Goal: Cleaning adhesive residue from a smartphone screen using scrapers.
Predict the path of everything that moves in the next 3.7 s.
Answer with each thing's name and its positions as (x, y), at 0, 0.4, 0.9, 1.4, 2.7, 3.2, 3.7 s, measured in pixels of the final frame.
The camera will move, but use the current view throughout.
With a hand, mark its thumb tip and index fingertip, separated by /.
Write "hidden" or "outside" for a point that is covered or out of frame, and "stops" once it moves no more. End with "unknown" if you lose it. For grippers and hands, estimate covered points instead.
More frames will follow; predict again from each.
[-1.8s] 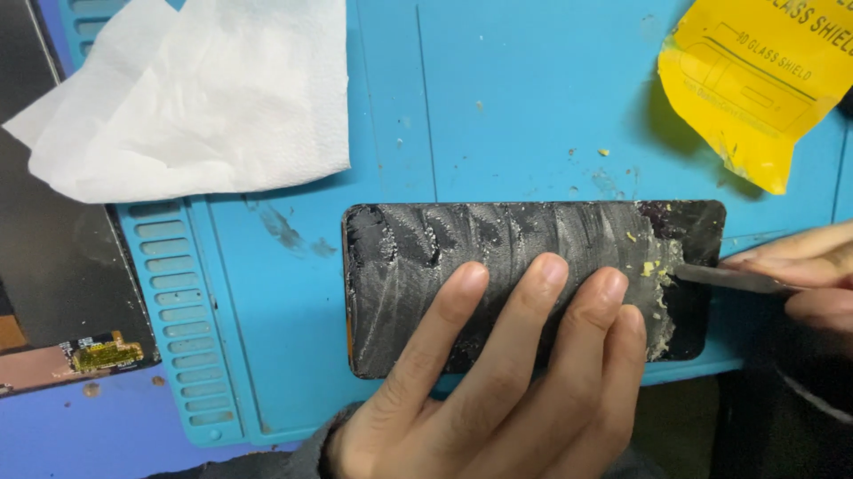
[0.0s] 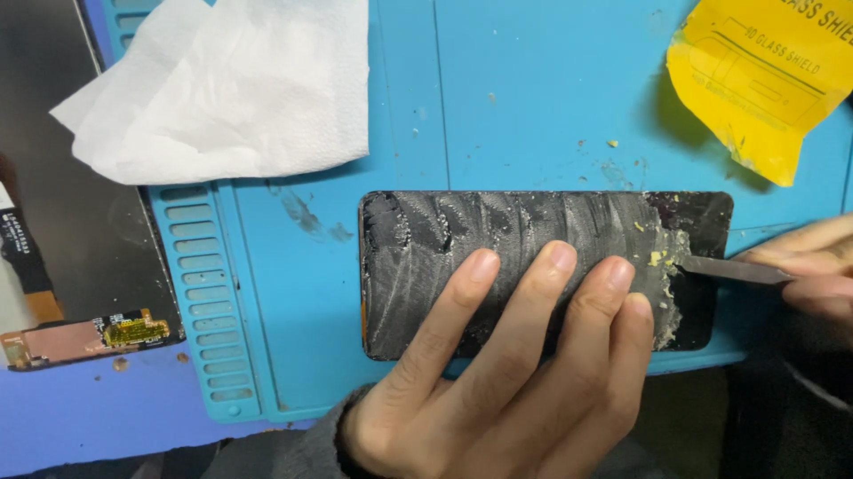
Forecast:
metal scraper with a flat blade: (746, 271) (742, 273) (725, 273) (726, 271) (718, 265) (726, 264) (725, 262)
left hand: (648, 326)/(635, 312) (653, 344)/(643, 324) (652, 347)/(644, 323) (655, 342)/(645, 325) (650, 343)/(649, 319) (645, 345)/(647, 319) (655, 339)/(649, 320)
right hand: (798, 287)/(766, 278) (792, 294)/(750, 265) (778, 285)/(756, 287) (777, 287)/(757, 283) (756, 280)/(744, 277) (774, 272)/(749, 282) (765, 283)/(749, 268)

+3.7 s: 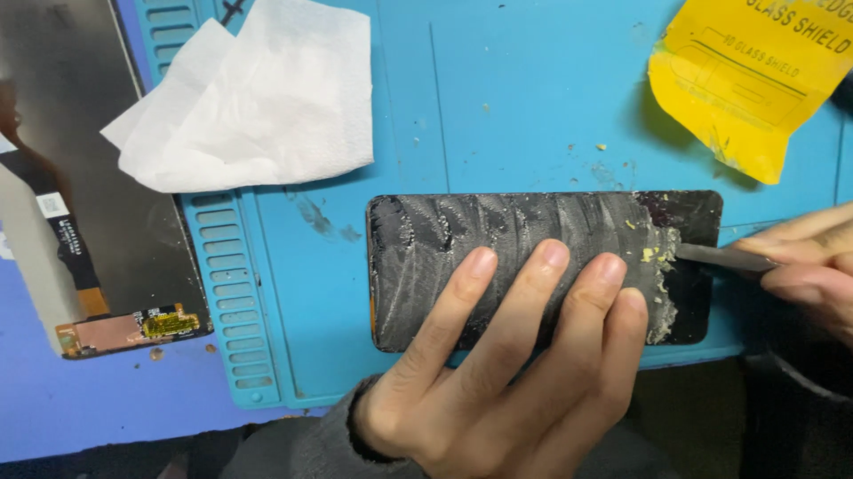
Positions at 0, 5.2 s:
metal scraper with a flat blade: (736, 259) (713, 262)
left hand: (640, 321)/(634, 302) (619, 335)/(619, 307)
right hand: (777, 280)/(761, 265) (750, 288)/(735, 262)

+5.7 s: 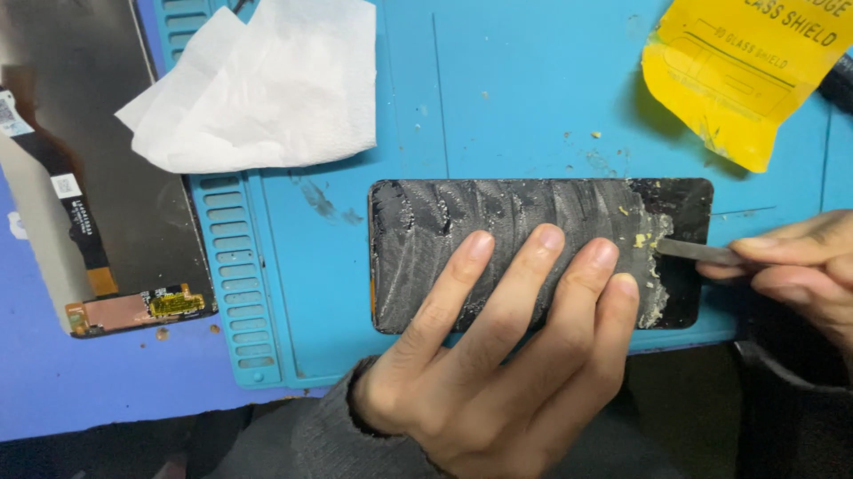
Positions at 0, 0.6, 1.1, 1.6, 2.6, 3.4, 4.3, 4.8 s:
left hand: (622, 313)/(621, 287) (628, 312)/(625, 288) (621, 319)/(621, 293) (626, 326)/(627, 294) (622, 327)/(619, 307) stops

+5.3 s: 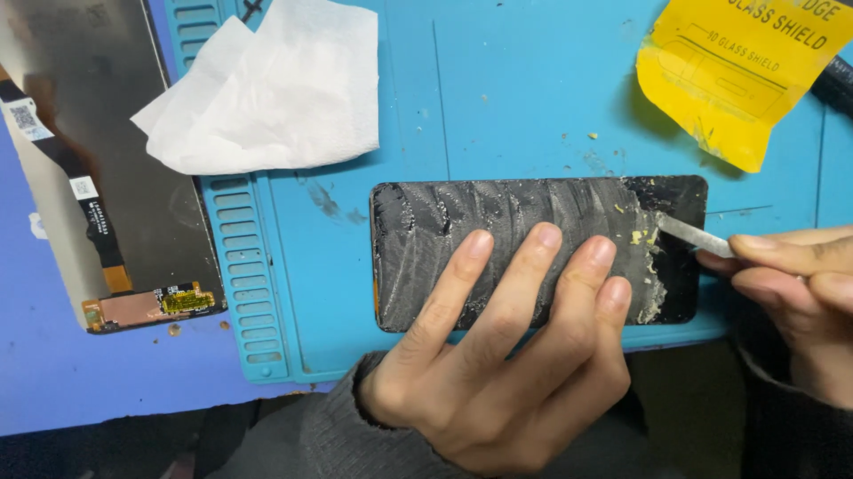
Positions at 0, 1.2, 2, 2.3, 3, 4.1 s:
right hand: (769, 265)/(757, 263) (778, 272)/(753, 258) (765, 270)/(780, 270) (776, 270)/(773, 263) (780, 265)/(752, 258) (782, 271)/(758, 275)

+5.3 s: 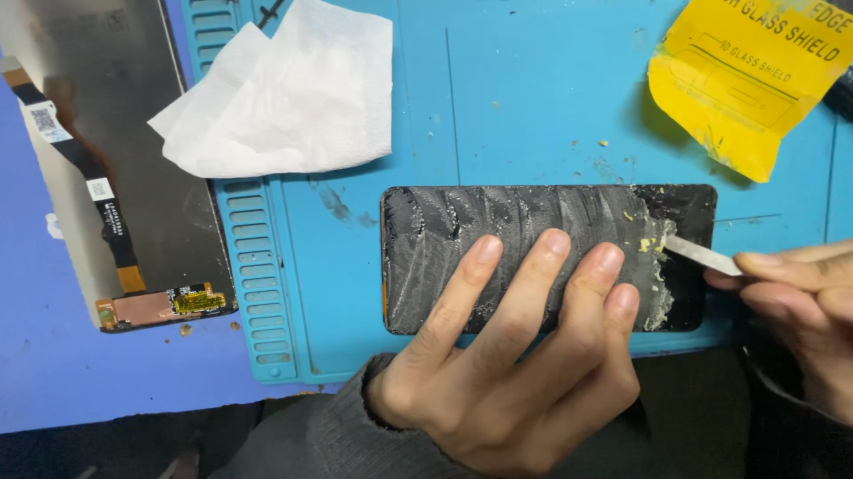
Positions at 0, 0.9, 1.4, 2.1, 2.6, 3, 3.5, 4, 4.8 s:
metal scraper with a flat blade: (718, 261) (718, 259) (717, 251) (719, 243) (851, 224) (687, 226) (630, 196) (805, 273) (760, 246)
left hand: (625, 312)/(617, 304) (628, 315)/(618, 304) (630, 319)/(624, 304) (639, 316)/(626, 307) (684, 365)/(692, 342) (712, 381)/(680, 331) (634, 275)/(607, 249) (747, 411)/(706, 386) (654, 322)/(635, 306)
right hand: (765, 283)/(759, 288) (775, 286)/(776, 293) (771, 280)/(767, 292) (763, 282)/(766, 263) outside (674, 228)/(667, 204) (751, 164)/(746, 145) (795, 260)/(817, 274) (845, 269)/outside

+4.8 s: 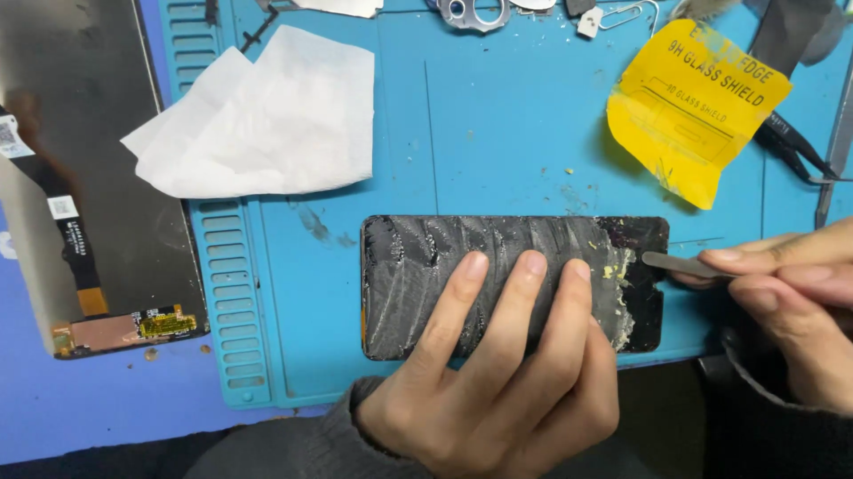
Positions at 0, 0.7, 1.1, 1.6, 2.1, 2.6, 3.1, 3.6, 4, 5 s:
metal scraper with a flat blade: (697, 269) (697, 269) (686, 271) (681, 269) (679, 269) (678, 267) (681, 269) (680, 267) (669, 267) (674, 261)
right hand: (765, 290)/(784, 274) (757, 284)/(783, 273) (749, 286)/(769, 281) (734, 281)/(749, 279) (737, 294)/(774, 272) (737, 292)/(773, 270) (732, 285)/(736, 275) (725, 280)/(718, 262) (739, 290)/(727, 269) (747, 310)/(755, 268)

